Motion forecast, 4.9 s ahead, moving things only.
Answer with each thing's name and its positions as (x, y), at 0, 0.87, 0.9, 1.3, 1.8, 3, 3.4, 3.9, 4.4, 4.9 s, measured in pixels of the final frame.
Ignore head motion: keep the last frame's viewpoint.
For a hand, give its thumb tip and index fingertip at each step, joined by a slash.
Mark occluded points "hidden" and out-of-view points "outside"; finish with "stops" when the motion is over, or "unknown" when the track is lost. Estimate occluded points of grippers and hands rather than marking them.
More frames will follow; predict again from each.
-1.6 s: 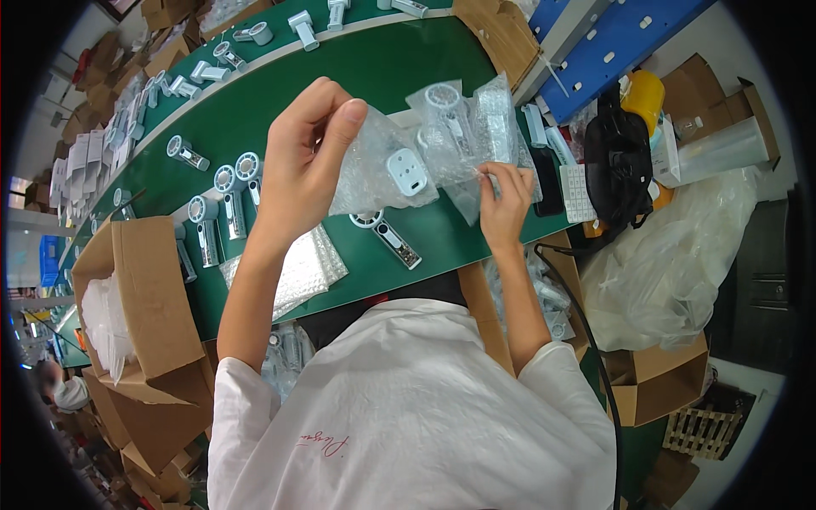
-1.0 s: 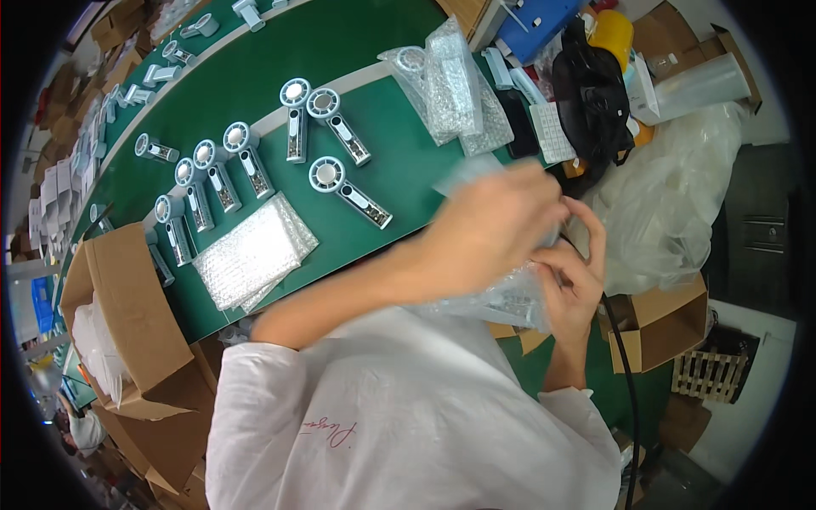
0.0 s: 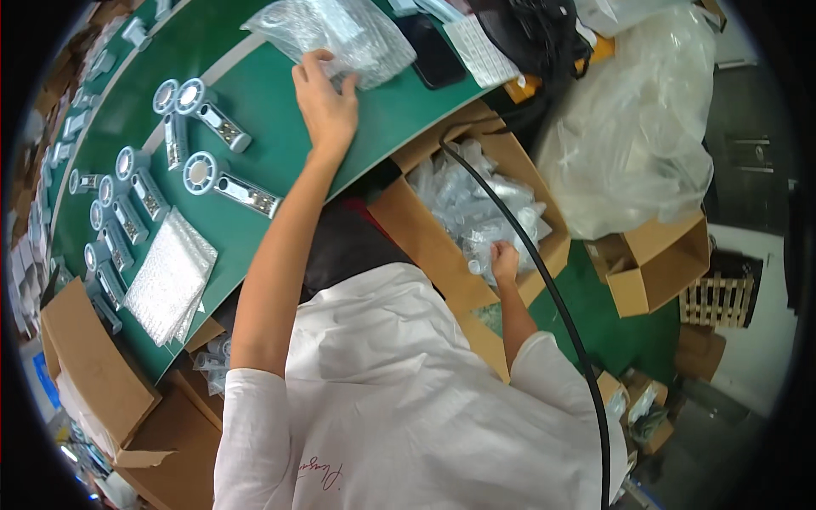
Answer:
light blue fan in a bubble bag: (488, 247) (479, 207) (480, 207) hidden hidden hidden hidden hidden hidden hidden
bunch of bubble-bagged fans: (334, 29) (345, 30) (351, 26) (338, 33) (429, 222) hidden hidden hidden hidden hidden
light blue handheld fan: (85, 182) (85, 182) (85, 182) (85, 182) (85, 182) (85, 182) (85, 182) (102, 93) (177, 204) (207, 232)
left hand: (351, 84)/(327, 52) (360, 81)/(353, 73) (361, 81)/(355, 74) (347, 82)/(341, 77) (495, 289)/(498, 281) (199, 264)/(188, 265) (207, 259)/(193, 262) (209, 257)/(201, 261) (195, 265)/(188, 265) (189, 284)/(187, 286)
right hand: (495, 247)/(496, 246) (488, 193)/(485, 189) (484, 194)/(480, 188) (378, 192)/(393, 147) (468, 265)/(492, 235) (392, 262)/(374, 256) (124, 104)/(127, 85) (127, 84)/(134, 70) (229, 192)/(181, 230) (245, 260)/(229, 219)

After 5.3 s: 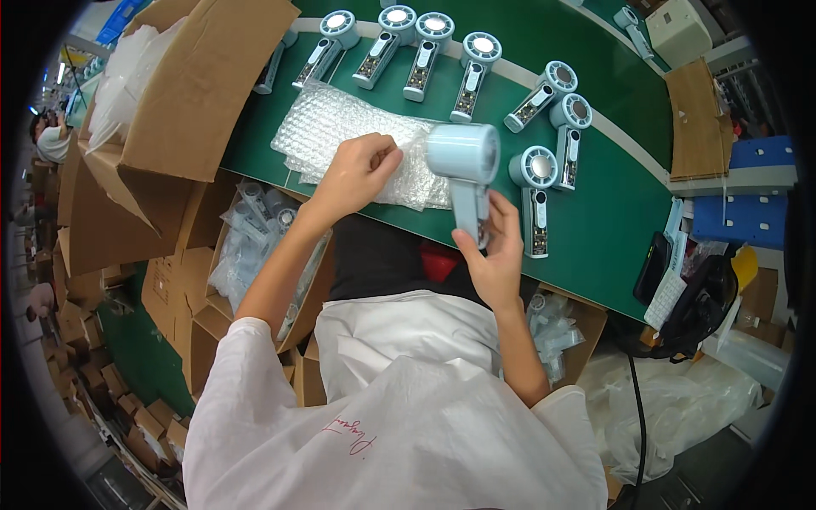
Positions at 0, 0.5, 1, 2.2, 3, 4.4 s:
light blue handheld fan: (467, 178) (422, 188) (481, 193) (697, 262) (644, 209) (633, 204)
clear bubble wrap bag: (363, 143) (370, 135) (446, 121) (697, 249) (630, 214) (627, 213)
light blue handheld fan: (537, 196) (537, 196) (537, 196) (537, 196) (537, 196) (473, 190)
left hand: (395, 156)/(385, 166) (381, 148)/(371, 167) (433, 201)/(420, 208) (734, 212)/(715, 237) (433, 170)/(418, 162) (415, 179)/(408, 177)
right hand: (456, 237)/(486, 188) (444, 230)/(450, 194) (491, 241)/(495, 198) (732, 295)/(716, 289) (620, 229)/(632, 210) (472, 240)/(486, 199)

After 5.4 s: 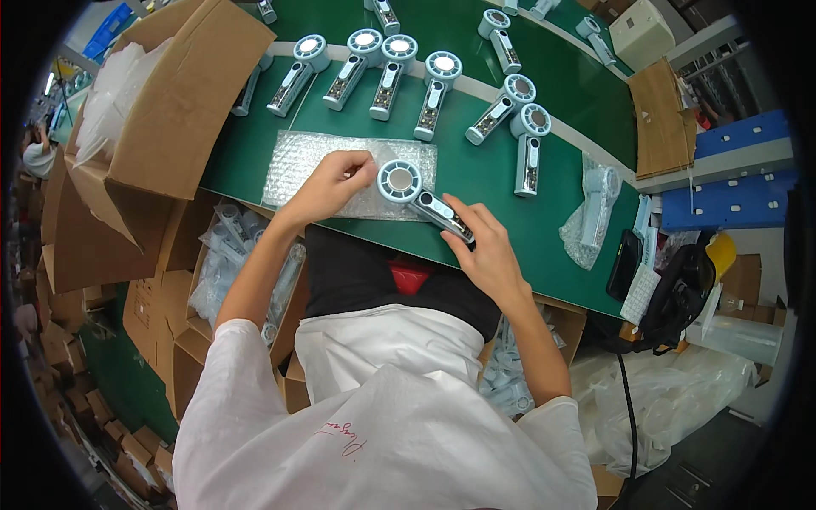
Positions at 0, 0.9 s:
light blue handheld fan: (423, 201) (542, 249)
clear bubble wrap bag: (351, 175) (540, 172)
left hand: (369, 181)/(363, 187) (530, 296)/(528, 297)
right hand: (451, 239)/(451, 204) (531, 272)/(504, 267)

